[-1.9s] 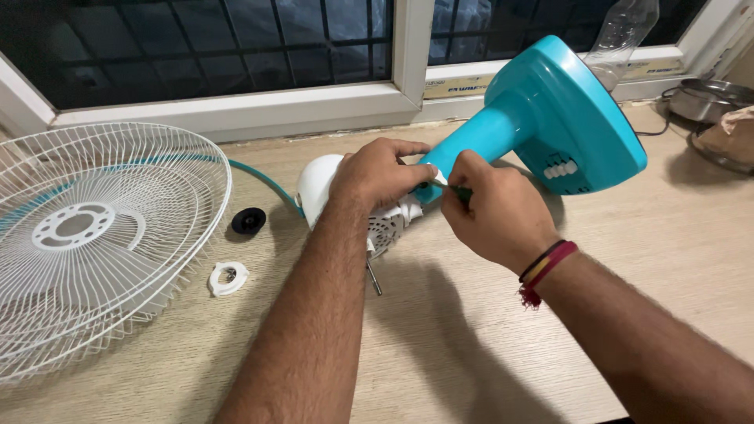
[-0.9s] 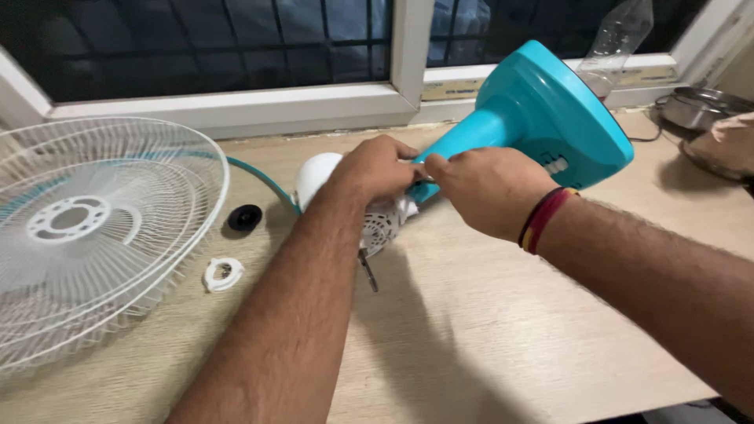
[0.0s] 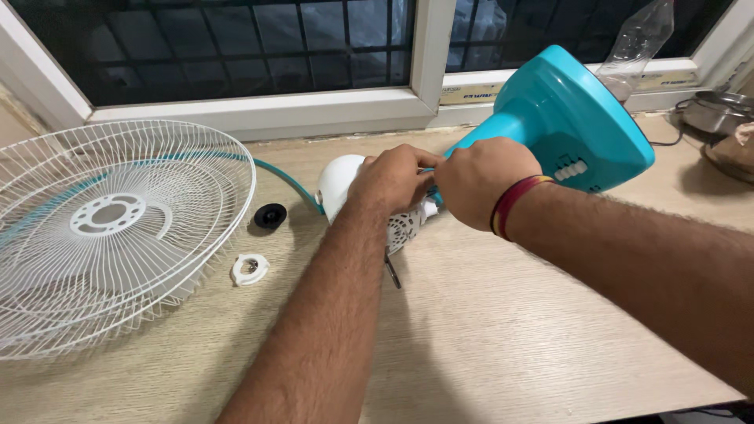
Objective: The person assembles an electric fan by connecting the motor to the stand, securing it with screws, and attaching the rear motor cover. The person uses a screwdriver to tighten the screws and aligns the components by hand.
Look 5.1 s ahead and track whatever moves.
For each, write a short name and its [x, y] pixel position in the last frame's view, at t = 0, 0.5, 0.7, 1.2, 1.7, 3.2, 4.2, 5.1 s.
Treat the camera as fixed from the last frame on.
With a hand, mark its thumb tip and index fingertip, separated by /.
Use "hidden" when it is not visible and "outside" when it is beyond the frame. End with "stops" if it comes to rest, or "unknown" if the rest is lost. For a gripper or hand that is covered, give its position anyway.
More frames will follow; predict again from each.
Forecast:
teal fan stand with white motor: [495, 132] [499, 139] [496, 142] [500, 145] [497, 138] [493, 140] [476, 148] [489, 153]
green screwdriver: [455, 182] [457, 179] [479, 191] [495, 209] [458, 182] [472, 191] hidden hidden
left hand: [440, 182]/[446, 167] [443, 174]/[446, 165] [445, 173]/[450, 165] [444, 174]/[448, 164] [443, 170]/[444, 167] [444, 172]/[444, 165] [384, 242]/[352, 200] [381, 217]/[359, 178]
right hand: [460, 186]/[467, 190] [477, 191]/[477, 179] [487, 204]/[487, 201] [478, 209]/[484, 203] [461, 187]/[472, 192] [468, 203]/[470, 204] [502, 228]/[499, 210] [472, 173]/[477, 165]

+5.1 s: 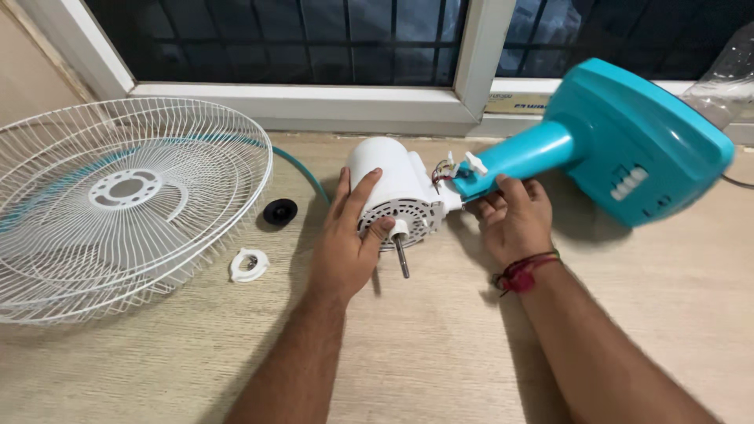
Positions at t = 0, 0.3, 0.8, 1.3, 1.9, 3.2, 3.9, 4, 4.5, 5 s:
teal fan stand with white motor: [524, 157] [532, 156] [533, 162] [531, 173] [523, 175] stops
white plastic ring nut: [249, 264] [249, 264] [249, 264] [249, 264] [243, 280] [281, 281] [250, 287] stops
left hand: [393, 215]/[376, 170] [394, 207]/[377, 164] [390, 204]/[373, 162] [400, 212]/[353, 171] [266, 286]/[247, 259] [310, 285]/[279, 250] [266, 287]/[251, 262] [267, 288]/[250, 261] [266, 285]/[249, 253] [266, 283]/[246, 250]
right hand: [503, 177]/[509, 169] [502, 170]/[501, 165] [507, 175]/[500, 176] [485, 223]/[487, 227] [437, 246]/[436, 259] [427, 260]/[449, 240] [329, 325]/[328, 314] [316, 311]/[316, 300] [290, 289]/[289, 282] [289, 291]/[288, 283]

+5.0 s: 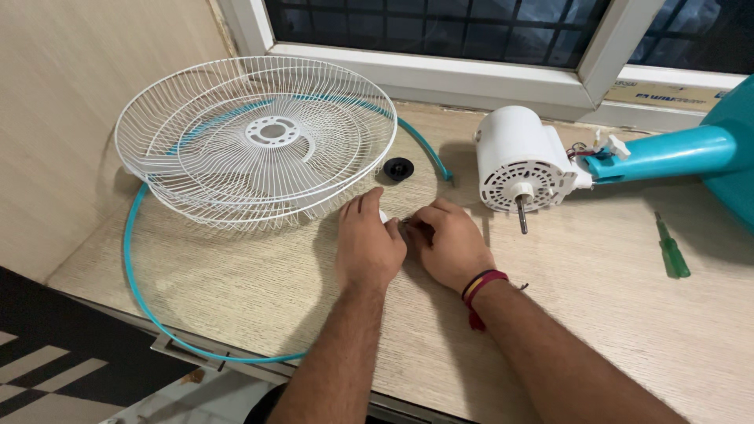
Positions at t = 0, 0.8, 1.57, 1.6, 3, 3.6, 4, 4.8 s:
teal fan stand with white motor: [662, 154] [662, 154] [662, 154] [662, 154] [662, 154] [668, 144] stops
white plastic ring nut: [383, 217] [387, 216] [388, 215] [388, 216] [413, 216] stops
left hand: [393, 222]/[378, 190] [391, 227]/[385, 192] [397, 229]/[386, 191] [397, 229]/[385, 191] [422, 225]/[417, 188] [544, 203]/[519, 225] [544, 198]/[529, 225] [550, 203]/[537, 216]
right hand: [414, 231]/[413, 224] [445, 227]/[436, 222] [451, 235]/[441, 233] [452, 237]/[443, 233] [559, 235]/[556, 229] [567, 219]/[562, 211] [560, 208]/[551, 211] [569, 211]/[560, 208]

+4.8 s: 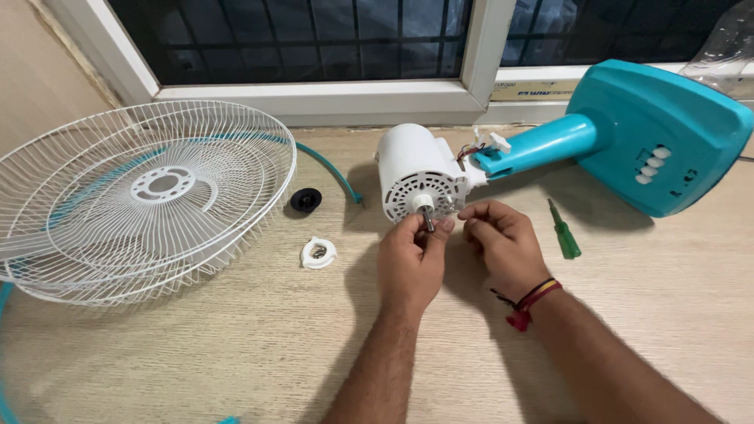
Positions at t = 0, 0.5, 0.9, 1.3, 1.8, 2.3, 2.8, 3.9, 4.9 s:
teal fan stand with white motor: [540, 144] [539, 144] [548, 135] [560, 133] [557, 128] [553, 132] [547, 129] [555, 130] [554, 129]
left hand: [448, 223]/[440, 237] [432, 254]/[428, 227] [436, 248]/[412, 200] [458, 223]/[420, 166] [455, 216]/[417, 166] [455, 209]/[417, 157] [453, 206]/[407, 165] [457, 203]/[411, 153] [448, 199]/[416, 152]
right hand: [472, 223]/[463, 222] [425, 209]/[433, 242] [436, 216]/[439, 232] [453, 203]/[452, 223] [454, 173]/[461, 191] [446, 201]/[456, 220] [448, 196]/[456, 212] [450, 200]/[462, 216] [448, 203]/[458, 223]

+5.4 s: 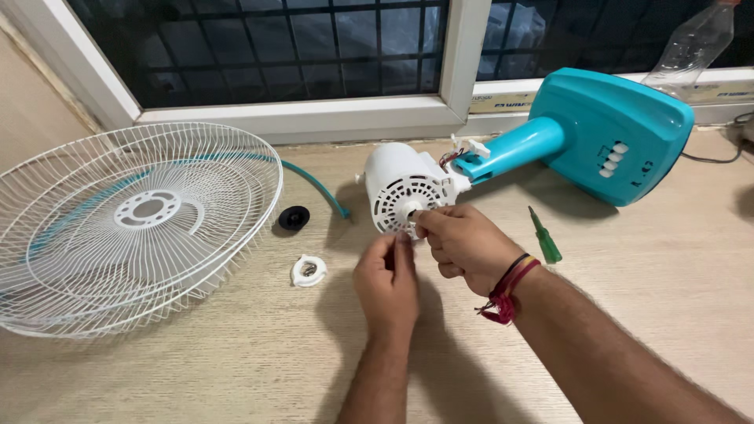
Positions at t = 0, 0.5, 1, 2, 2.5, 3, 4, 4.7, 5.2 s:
teal fan stand with white motor: [516, 147] [503, 150] [503, 147] [500, 158] [504, 157] [504, 157] [540, 100] [480, 126] [461, 166]
left hand: [406, 237]/[401, 233] [397, 222]/[416, 230] [400, 225]/[418, 258] [398, 232]/[415, 256] [407, 239]/[411, 263] [396, 227]/[406, 245] [368, 146]/[369, 172] outside outside
right hand: [420, 217]/[424, 232] [411, 227]/[419, 240] [406, 189]/[396, 174] [461, 239]/[461, 233] [476, 239]/[464, 233] [457, 247]/[465, 216] [498, 136]/[493, 93] [426, 136]/[459, 132] [420, 165]/[435, 143]

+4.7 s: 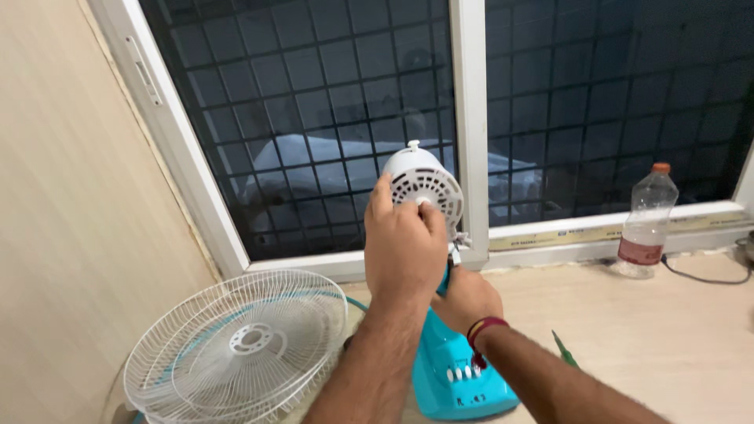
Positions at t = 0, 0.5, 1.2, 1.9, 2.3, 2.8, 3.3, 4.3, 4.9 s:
teal fan stand with white motor: [445, 289] [445, 308] [444, 316] [447, 321] [437, 309] [433, 303] [433, 295] [432, 293] [428, 289]
left hand: [427, 204]/[418, 211] [439, 215]/[428, 223] [445, 219]/[432, 222] [448, 221]/[439, 227] [452, 215]/[439, 227] [463, 208]/[428, 168] [476, 236]/[430, 173] [429, 230]/[437, 165] [429, 257]/[428, 160]
right hand: [425, 290]/[447, 284] [427, 305]/[438, 289] [457, 195]/[448, 169] [455, 186]/[449, 169] [457, 186]/[451, 171] [456, 188]/[451, 175] [459, 191]/[461, 181] [482, 182]/[483, 199] [448, 197]/[448, 193]

